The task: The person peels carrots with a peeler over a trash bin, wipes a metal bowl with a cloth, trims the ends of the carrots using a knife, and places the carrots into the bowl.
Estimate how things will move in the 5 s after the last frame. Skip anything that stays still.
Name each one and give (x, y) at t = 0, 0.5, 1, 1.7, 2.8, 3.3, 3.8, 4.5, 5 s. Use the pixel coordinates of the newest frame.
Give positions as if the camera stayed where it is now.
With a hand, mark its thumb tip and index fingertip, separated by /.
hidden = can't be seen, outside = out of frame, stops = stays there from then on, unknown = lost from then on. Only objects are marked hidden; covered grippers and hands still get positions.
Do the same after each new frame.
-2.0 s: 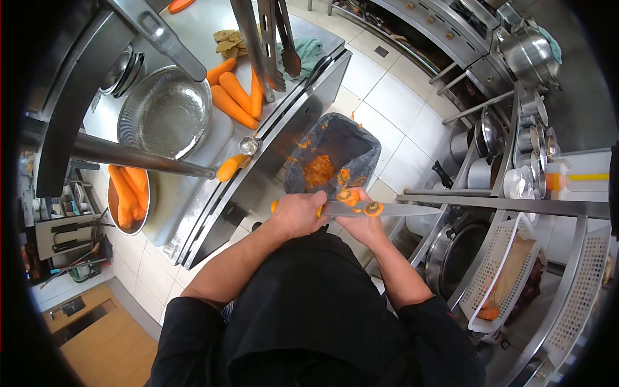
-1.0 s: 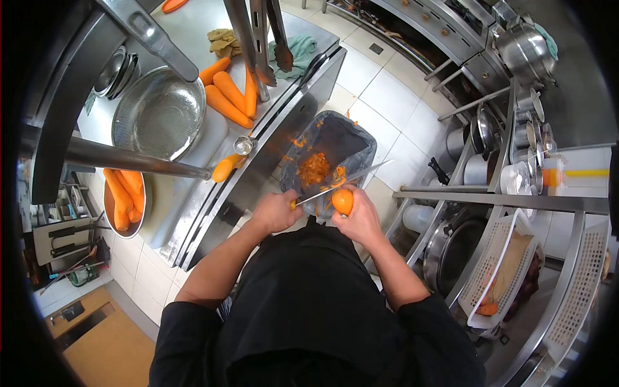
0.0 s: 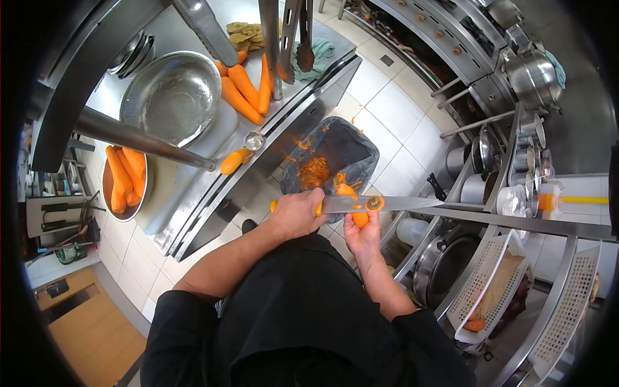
long knife with yellow handle: (350, 204) (324, 194) (269, 217) (265, 213) (284, 195) (367, 210) (366, 209) (369, 210) (353, 199)
peeled carrot: (354, 206) (367, 220) (224, 210) (128, 171) stops
slender peeled carrot: (265, 85) (265, 85) (265, 85) (265, 85) (301, 193) (352, 194) (356, 200) (369, 195) (369, 210)
left hand: (325, 214)/(317, 202) (299, 213)/(293, 206) (265, 232)/(261, 227) (248, 239)/(244, 234) (285, 215)/(273, 216) (336, 218)/(327, 204) (328, 213)/(321, 202) (336, 219)/(330, 205) (331, 210)/(322, 199)
right hand: (371, 204)/(362, 198) (380, 211)/(370, 211) (240, 228)/(228, 197) (226, 128)/(241, 127) (299, 189)/(292, 169) (337, 205)/(346, 195) (340, 215)/(349, 204) (395, 193)/(384, 194) (391, 206)/(379, 208)

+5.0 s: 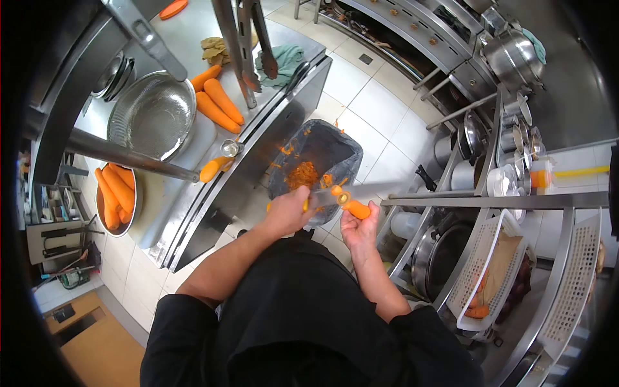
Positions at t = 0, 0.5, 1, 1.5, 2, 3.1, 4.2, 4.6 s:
long knife with yellow handle: (334, 196) (298, 207) (261, 220) (294, 196) (316, 194) (344, 178) (232, 246) (249, 221)
slender peeled carrot: (352, 205) (332, 203) (264, 187) (338, 196) (356, 206) (350, 202) (106, 212) (106, 212)
left hand: (313, 209)/(304, 199) (282, 227)/(276, 222) (248, 241)/(246, 236) (269, 224)/(262, 215) (294, 212)/(287, 203) (337, 222)/(335, 218) (229, 252)/(227, 246) (242, 250)/(237, 245)
right hand: (373, 200)/(362, 202) (344, 182)/(334, 185) (273, 169)/(265, 172) (350, 185)/(336, 186) (365, 197)/(357, 198) (360, 192)/(351, 195) (111, 242)/(110, 221) (211, 110)/(222, 104)

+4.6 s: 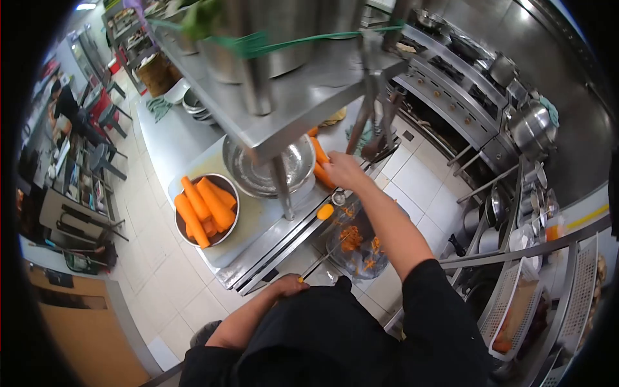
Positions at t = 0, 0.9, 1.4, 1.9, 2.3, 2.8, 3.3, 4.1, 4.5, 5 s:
long knife with yellow handle: (317, 264) (348, 240) (418, 256) (411, 252) (399, 230) (408, 224) (409, 219) (384, 245) (346, 255) (331, 263)
peeled carrot: (320, 153) (403, 221) (407, 246) (407, 246) (416, 244) (415, 249) (410, 247) (422, 254) (366, 249) (194, 200)
left hand: (308, 289)/(300, 285) (336, 271)/(323, 269) (395, 259)/(393, 249) (386, 255)/(381, 247) (384, 249)/(375, 246) (400, 250)/(388, 249) (407, 248)/(393, 247) (374, 260)/(365, 254) (346, 266)/(342, 262) (308, 281)/(300, 277)
right hand: (324, 164)/(331, 162) (395, 225)/(400, 214) (402, 253)/(407, 244) (404, 256)/(407, 247) (417, 239)/(420, 236) (411, 248)/(419, 237) (423, 243)/(423, 241) (440, 249)/(432, 249) (362, 248)/(355, 231) (200, 220)/(202, 189)

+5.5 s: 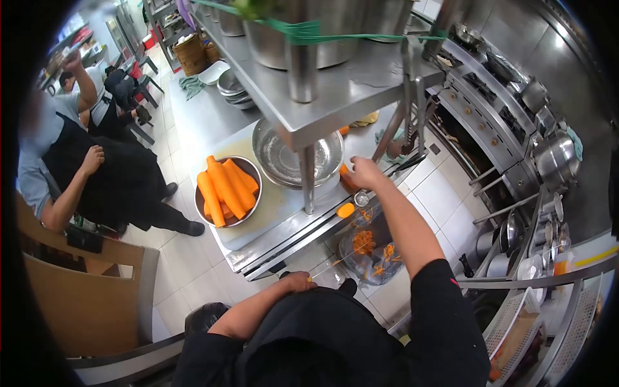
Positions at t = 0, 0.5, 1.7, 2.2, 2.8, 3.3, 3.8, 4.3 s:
long knife with yellow handle: (327, 268) (346, 259) (429, 276) (399, 251) (428, 260) (394, 251) hidden hidden
peeled carrot: (347, 177) (380, 191) (417, 266) (415, 270) (416, 262) (435, 271) (322, 244) (251, 159)
left hand: (317, 285)/(306, 282) (330, 287)/(318, 282) (409, 277)/(407, 266) (381, 264)/(375, 260) (408, 267)/(404, 259) (377, 270)/(371, 266) (352, 281)/(349, 278) (308, 281)/(302, 278)
right hand: (346, 172)/(354, 166) (384, 200)/(380, 202) (413, 270)/(419, 263) (414, 270)/(421, 260) (438, 263)/(429, 259) (453, 263)/(447, 263) (312, 245)/(308, 213) (242, 195)/(242, 177)

